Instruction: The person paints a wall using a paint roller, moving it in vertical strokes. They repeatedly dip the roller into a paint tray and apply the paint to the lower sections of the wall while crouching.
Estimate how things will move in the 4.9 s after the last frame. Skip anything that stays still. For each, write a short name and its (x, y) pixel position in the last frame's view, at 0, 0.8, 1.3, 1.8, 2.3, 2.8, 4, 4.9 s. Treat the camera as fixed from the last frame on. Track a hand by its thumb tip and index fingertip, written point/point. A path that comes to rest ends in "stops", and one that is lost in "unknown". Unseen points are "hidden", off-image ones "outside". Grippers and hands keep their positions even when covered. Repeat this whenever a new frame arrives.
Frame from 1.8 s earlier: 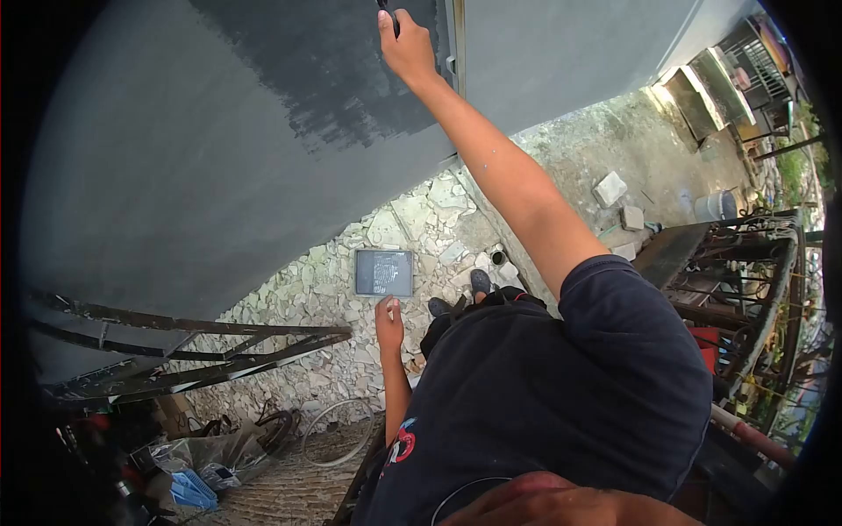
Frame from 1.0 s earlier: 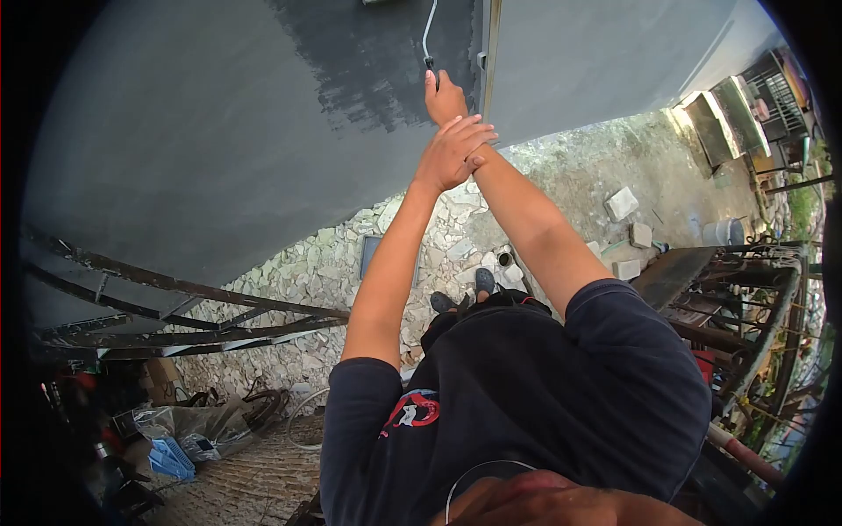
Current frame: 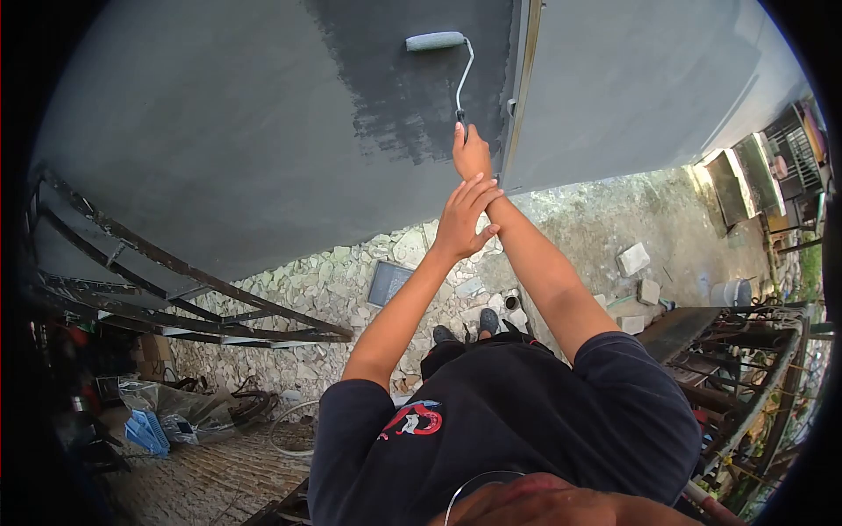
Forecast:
small paint roller with black handle: (467, 68) (458, 61) (458, 131) (426, 69) (443, 133) (440, 122) (484, 114) (481, 127)
left hand: (504, 227)/(500, 191) (397, 323)/(405, 325) (398, 330)/(408, 331) (396, 342)/(408, 344) (386, 346)/(398, 347) (393, 349)/(405, 351) (336, 174)/(306, 175) unknown
right hand: (458, 125)/(465, 135) (451, 120)/(460, 130) (456, 176)/(465, 183) (424, 129)/(432, 138) (440, 179)/(448, 185) (437, 170)/(446, 175) (475, 153)/(478, 158) (474, 155)/(475, 162)

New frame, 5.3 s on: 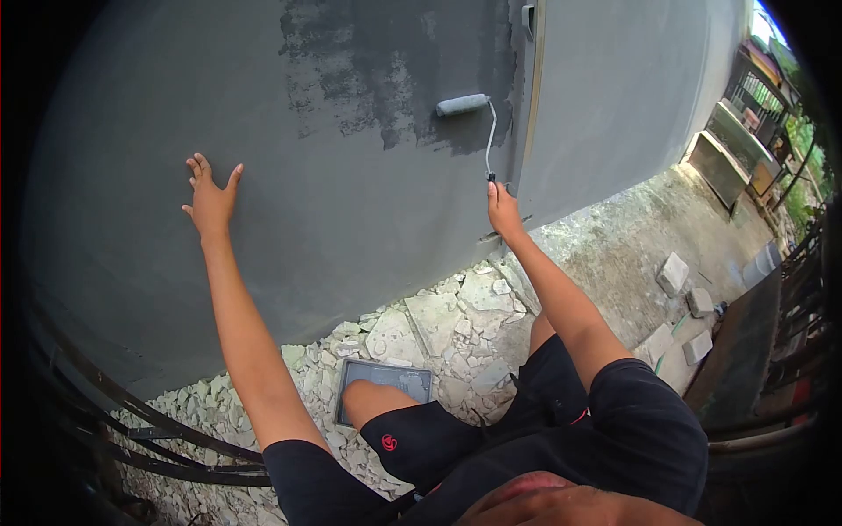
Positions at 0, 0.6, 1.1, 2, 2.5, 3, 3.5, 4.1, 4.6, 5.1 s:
small paint roller with black handle: (493, 129) (524, 36) (512, 83) (497, 201) (506, 157) (502, 163) (492, 229) (495, 217) (493, 243) (491, 165)
right hand: (490, 183)/(492, 193) (523, 93)/(522, 113) (504, 135)/(502, 149) (496, 241)/(495, 247) (501, 205)/(501, 213) (502, 213)/(505, 220) (495, 267)/(498, 273) (498, 257)/(502, 263) (498, 274)/(503, 281) (497, 215)/(502, 226)

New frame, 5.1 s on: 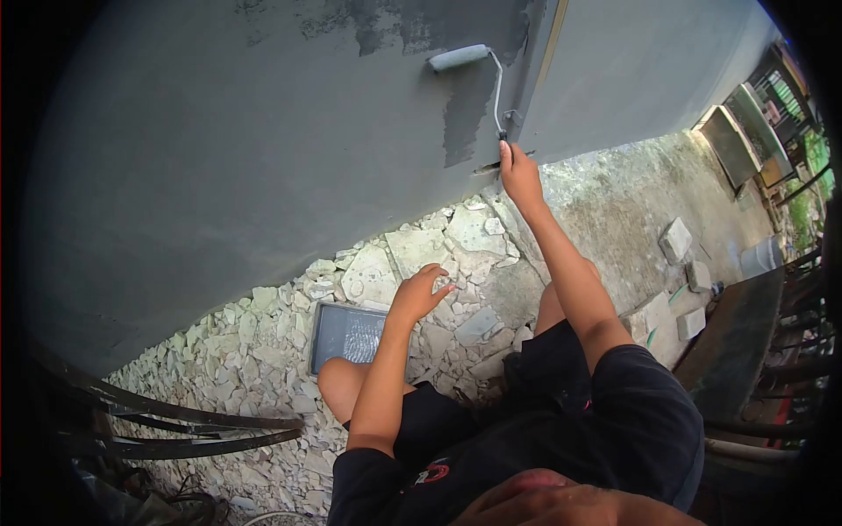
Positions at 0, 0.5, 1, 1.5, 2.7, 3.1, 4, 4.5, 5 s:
small paint roller with black handle: (499, 84) outside outside (458, 117) (450, 131) (460, 172) (476, 165) (472, 89) (459, 205)
left hand: (453, 288)/(444, 275) (444, 288)/(435, 277) (442, 286)/(432, 274) (438, 286)/(430, 273) (446, 292)/(436, 280) (445, 297)/(435, 284) (451, 306)/(441, 292) (453, 311)/(444, 297) unknown
right hand: (502, 145)/(507, 158) (502, 32)/(492, 62) (453, 15)/(458, 34) (449, 174)/(454, 177) (446, 189)/(455, 194) (465, 221)/(472, 228) (478, 212)/(484, 217) (464, 152)/(471, 161) (465, 237)/(473, 245)

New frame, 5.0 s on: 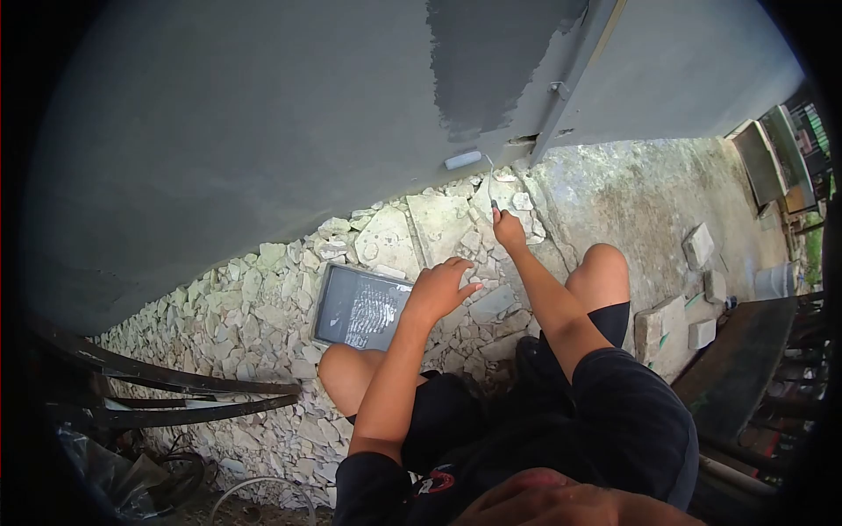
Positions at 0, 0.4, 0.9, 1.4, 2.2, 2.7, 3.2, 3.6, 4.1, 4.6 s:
small paint roller with black handle: (491, 174) (492, 136) (476, 164) (465, 181) (495, 141) (496, 142) (482, 172) (487, 142) (520, 126) (503, 156)
right hand: (494, 209)/(500, 218) (500, 182)/(502, 168) (476, 189)/(472, 188) (462, 188)/(464, 189) (517, 183)/(513, 180) (493, 199)/(489, 199) (482, 213)/(484, 219) (487, 199)/(487, 202) (509, 189)/(503, 192) (502, 203)/(506, 208)

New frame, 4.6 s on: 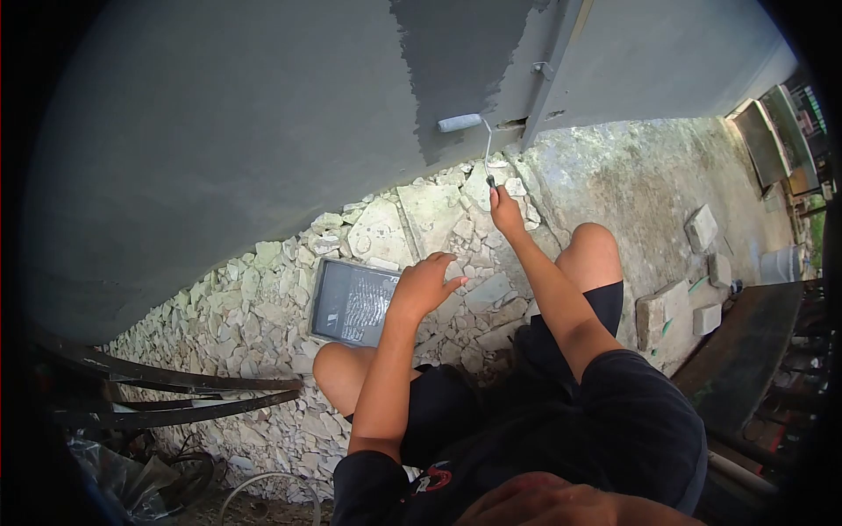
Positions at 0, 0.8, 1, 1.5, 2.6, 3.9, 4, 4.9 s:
small paint roller with black handle: (488, 142) (486, 135) (486, 139) (480, 160) (467, 171) (498, 152) (494, 159) (487, 147)
right hand: (490, 190)/(495, 195) (489, 184)/(495, 189) (487, 189)/(493, 194) (483, 199)/(489, 205) (467, 190)/(470, 200) (504, 189)/(509, 199) (502, 187)/(509, 198) (493, 173)/(496, 185)

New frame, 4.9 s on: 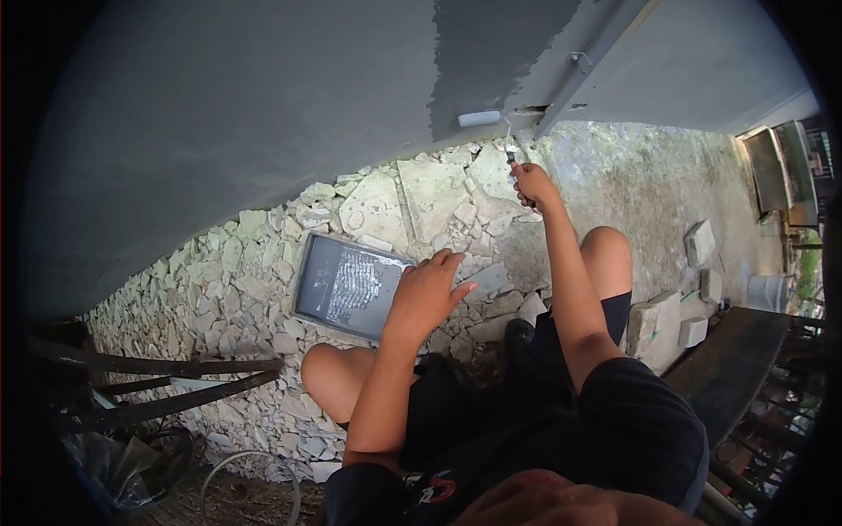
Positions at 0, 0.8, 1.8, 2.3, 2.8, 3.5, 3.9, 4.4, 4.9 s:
small paint roller with black handle: (508, 133) (505, 130) (490, 151) (490, 172) (557, 132) (631, 69) outside outside (579, 3)
left hand: (474, 285)/(458, 256) (477, 294)/(462, 263) (487, 294)/(477, 263) (486, 284)/(474, 254) (482, 290)/(469, 260) (483, 286)/(469, 257) (491, 296)/(478, 268) (484, 282)/(469, 254) (480, 274)/(465, 248)
right hand: (511, 162)/(511, 174) (509, 162)/(508, 174) (477, 174)/(484, 190) (495, 197)/(479, 203) (515, 162)/(509, 173) (575, 111)/(570, 114) (599, 50)/(595, 66) outside/(639, 0) (598, 56)/(593, 70)

